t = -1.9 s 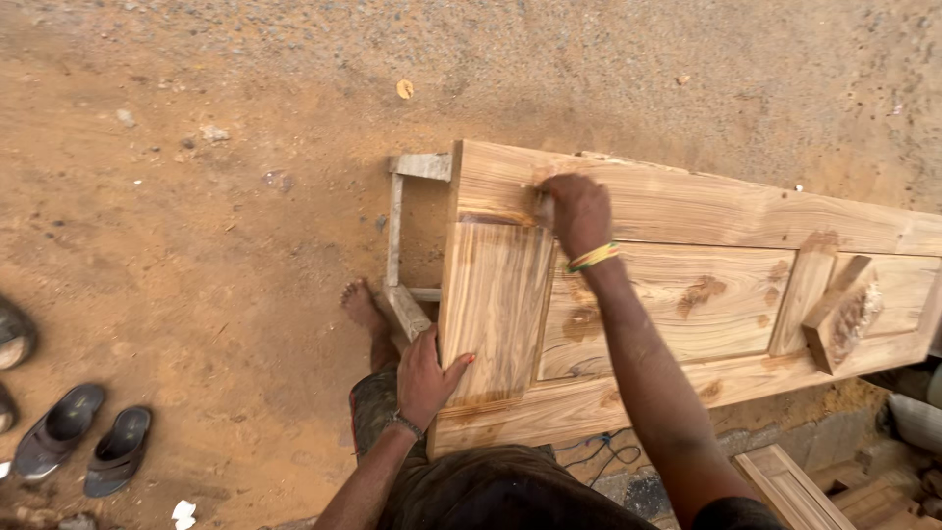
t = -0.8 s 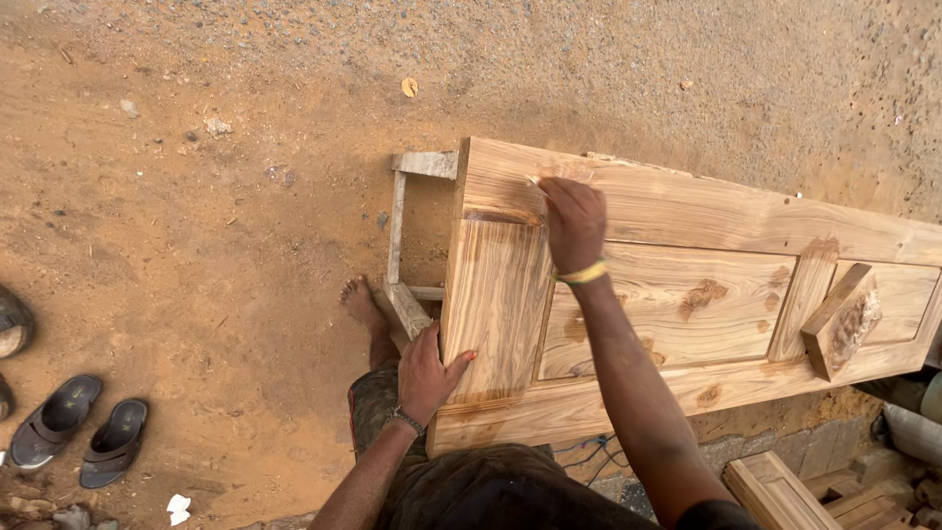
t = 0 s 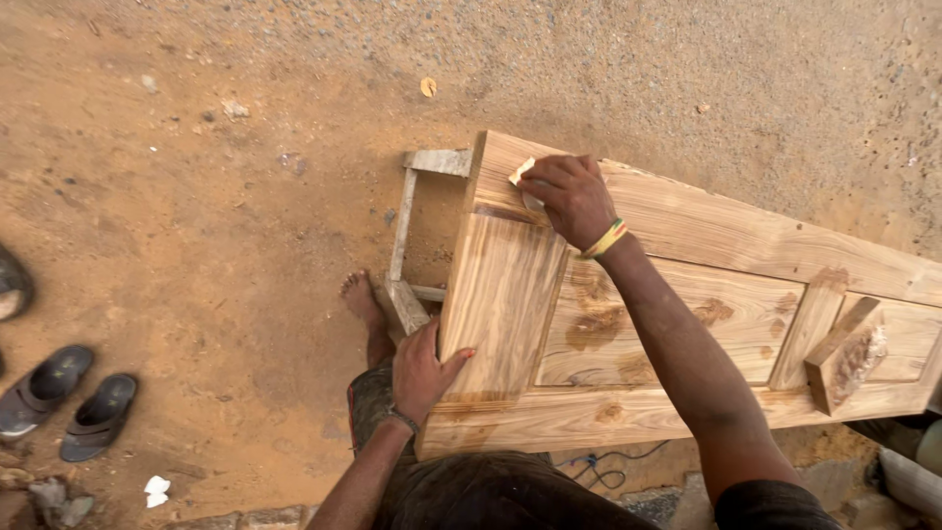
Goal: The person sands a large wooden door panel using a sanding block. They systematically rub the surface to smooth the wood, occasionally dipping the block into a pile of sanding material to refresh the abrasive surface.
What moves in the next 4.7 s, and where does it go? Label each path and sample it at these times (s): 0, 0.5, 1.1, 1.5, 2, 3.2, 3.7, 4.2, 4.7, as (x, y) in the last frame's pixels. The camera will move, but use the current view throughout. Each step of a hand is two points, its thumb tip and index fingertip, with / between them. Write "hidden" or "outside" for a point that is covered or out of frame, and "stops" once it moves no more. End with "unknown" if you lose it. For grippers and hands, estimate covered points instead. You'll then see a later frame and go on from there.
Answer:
small flat metal putty scraper: (523, 172) (554, 177) (584, 161) (513, 162) (520, 200) (564, 217) (520, 178) (553, 138) (532, 200)
left hand: (474, 350)/(440, 316) (467, 356)/(433, 323) (469, 362)/(436, 329) (463, 367)/(431, 332) (456, 367)/(421, 333) (423, 338)/(392, 307) (452, 320)/(424, 288) stops
right hand: (540, 197)/(522, 187) (569, 189)/(553, 177) (597, 168)/(579, 163) (536, 174)/(512, 168) (532, 199)/(515, 194) (573, 224)/(562, 211) (529, 185)/(523, 174) (561, 148)/(551, 139) (535, 209)/(521, 203)

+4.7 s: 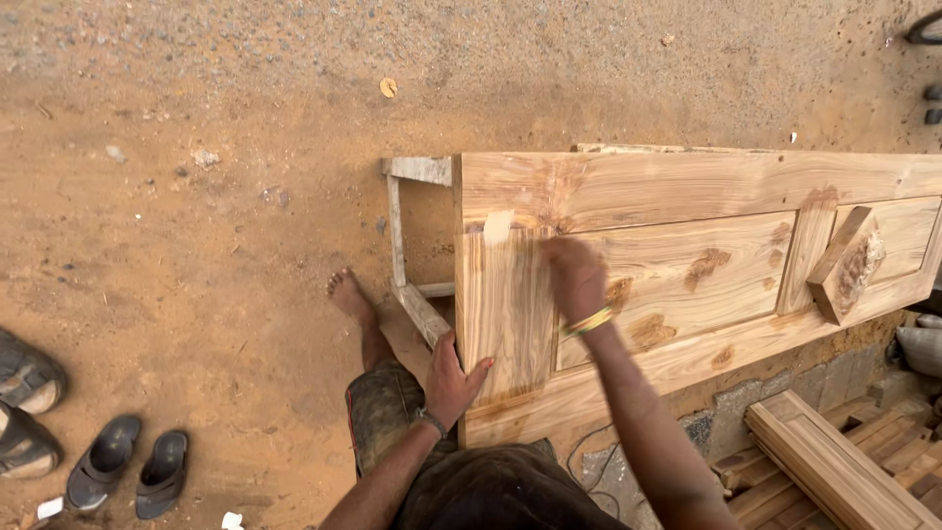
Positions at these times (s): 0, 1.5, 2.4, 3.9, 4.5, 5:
small flat metal putty scraper: (548, 240) (490, 258) (526, 218) (687, 369) (702, 350) (725, 318)
left hand: (491, 358)/(461, 329) (493, 349)/(458, 319) (489, 347)/(455, 315) (456, 355)/(420, 345) (469, 357)/(437, 356) (438, 323)/(416, 317)
right hand: (552, 248)/(538, 245) (504, 257)/(487, 255) (530, 216)/(519, 213) (690, 372)/(685, 361) (703, 356)/(699, 340) (737, 321)/(735, 306)

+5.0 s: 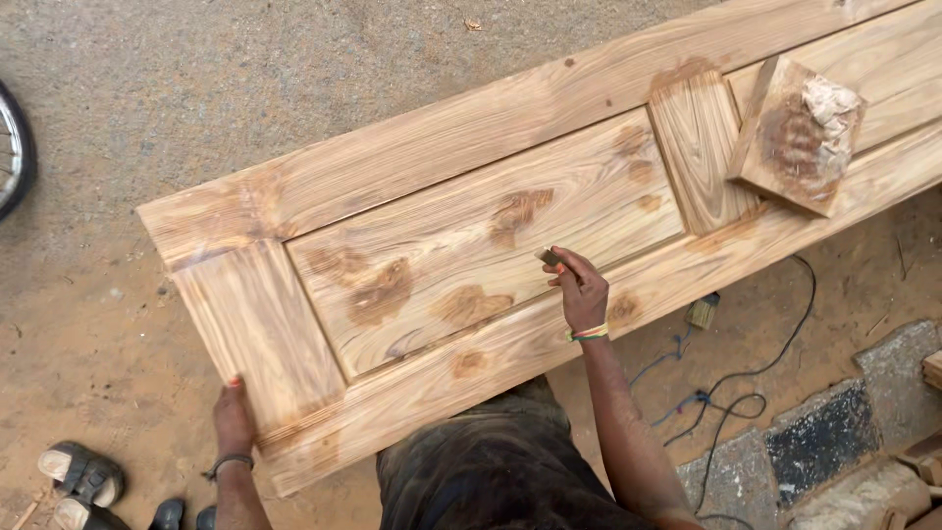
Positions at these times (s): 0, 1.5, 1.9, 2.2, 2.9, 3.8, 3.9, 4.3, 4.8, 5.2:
small flat metal putty scraper: (551, 259) (665, 196) (659, 195) (631, 145) (551, 116) (529, 152) (538, 150) (485, 146) (581, 122) (518, 137)
left hand: (232, 363)/(241, 363) (494, 251)/(446, 234) (671, 318)/(665, 286) (535, 241)/(521, 228) (451, 193)/(439, 192) (465, 192)/(446, 190) (463, 194)/(444, 191) (467, 196)/(446, 198) (462, 190)/(442, 191) (467, 193)/(448, 197)
right hand: (564, 257)/(560, 241) (671, 196)/(665, 186) (665, 191)/(660, 181) (637, 150)/(636, 137) (553, 130)/(549, 122) (536, 159)/(523, 149) (547, 152)/(533, 146) (493, 150)/(483, 151) (596, 125)/(581, 131) (533, 140)/(520, 145)

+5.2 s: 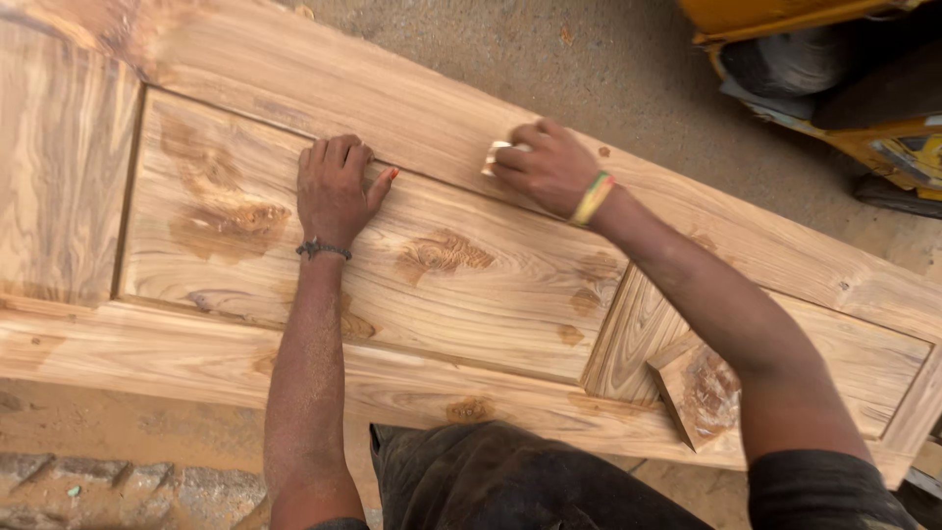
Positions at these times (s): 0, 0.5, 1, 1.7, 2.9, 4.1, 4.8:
small flat metal putty scraper: (497, 159) (578, 182) (619, 181) (601, 188) (765, 407) (659, 278) (508, 139)
left hand: (394, 172)/(366, 159) (391, 177)/(364, 161) (389, 169)/(361, 155) (389, 167)/(362, 150) (359, 182)/(324, 179) (375, 163)/(352, 154) (386, 163)/(361, 152)
right hand: (510, 176)/(493, 169) (589, 204)/(568, 193) (638, 189)/(616, 181) (615, 192)/(597, 197) (767, 420)/(775, 411) (682, 287)/(669, 268) (515, 148)/(507, 133)

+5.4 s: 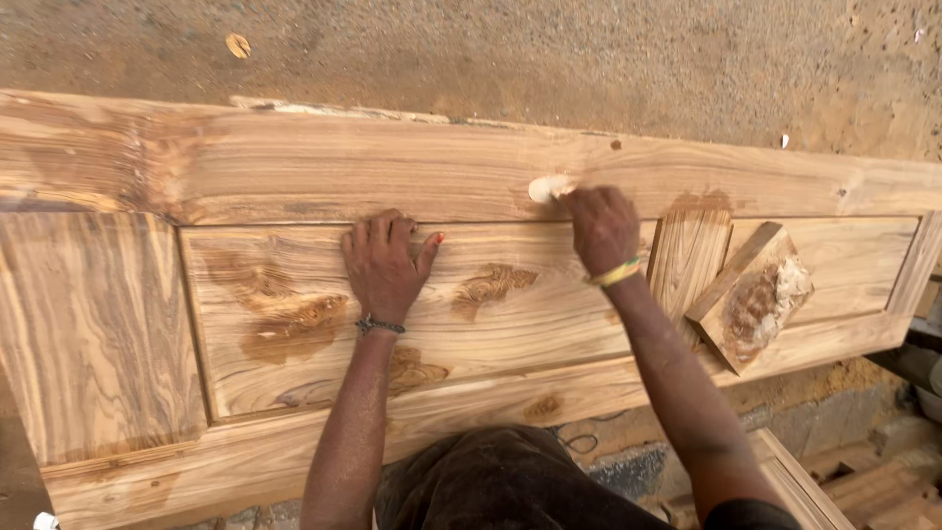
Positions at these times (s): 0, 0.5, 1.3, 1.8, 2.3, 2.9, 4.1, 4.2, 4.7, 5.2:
small flat metal putty scraper: (565, 197) (577, 176) (651, 180) (567, 183) (605, 177) (526, 205) (642, 201) (635, 192) (524, 216) (698, 288)
left hand: (439, 233)/(409, 228) (445, 240)/(413, 232) (447, 244)/(415, 236) (448, 247)/(415, 236) (449, 242)/(416, 230) (450, 241)/(415, 228) (444, 251)/(415, 226) (445, 251)/(412, 224) (462, 250)/(426, 225) (442, 249)/(405, 223)
right hand: (575, 196)/(561, 194) (585, 176)/(576, 169) (656, 182)/(648, 176) (581, 177)/(577, 180) (603, 170)/(600, 171) (530, 212)/(531, 197) (651, 197)/(645, 192) (639, 190)/(634, 187) (534, 216)/(531, 211) (708, 290)/(711, 280)

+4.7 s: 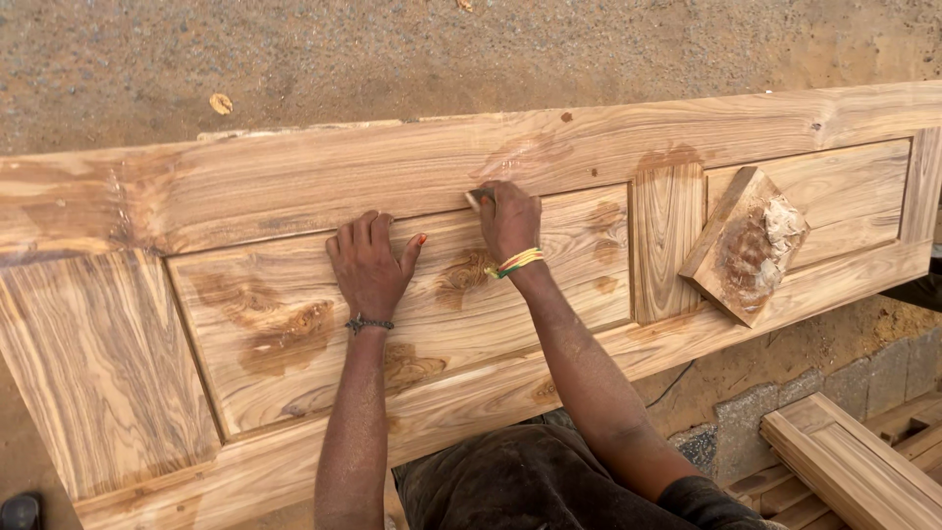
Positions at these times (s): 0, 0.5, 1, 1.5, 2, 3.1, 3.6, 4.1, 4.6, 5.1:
small flat metal putty scraper: (480, 197) (664, 232) (668, 236) (841, 237) (802, 245) (739, 280) (657, 258) (498, 344) (338, 422) (315, 410)
square wooden block with a pile of filler paste: (746, 246) (746, 246) (746, 246) (746, 246) (754, 206) (694, 263) (602, 256) stops
left hand: (424, 238)/(387, 221) (407, 241)/(369, 225) (550, 221)/(509, 188) (711, 253)/(690, 210) (729, 275)/(686, 233) (685, 326)/(625, 280) (621, 369)/(554, 333) (499, 460)/(465, 442) (422, 485)/(417, 479) (404, 481)/(403, 476)
right hand: (489, 195)/(485, 191) (673, 232)/(674, 222) (677, 237)/(675, 227) (851, 243)/(861, 235) (816, 243)/(808, 224) (746, 279)/(739, 260) (667, 255)/(665, 245) (509, 342)/(497, 339) (337, 419)/(325, 417) (326, 406)/(308, 407)

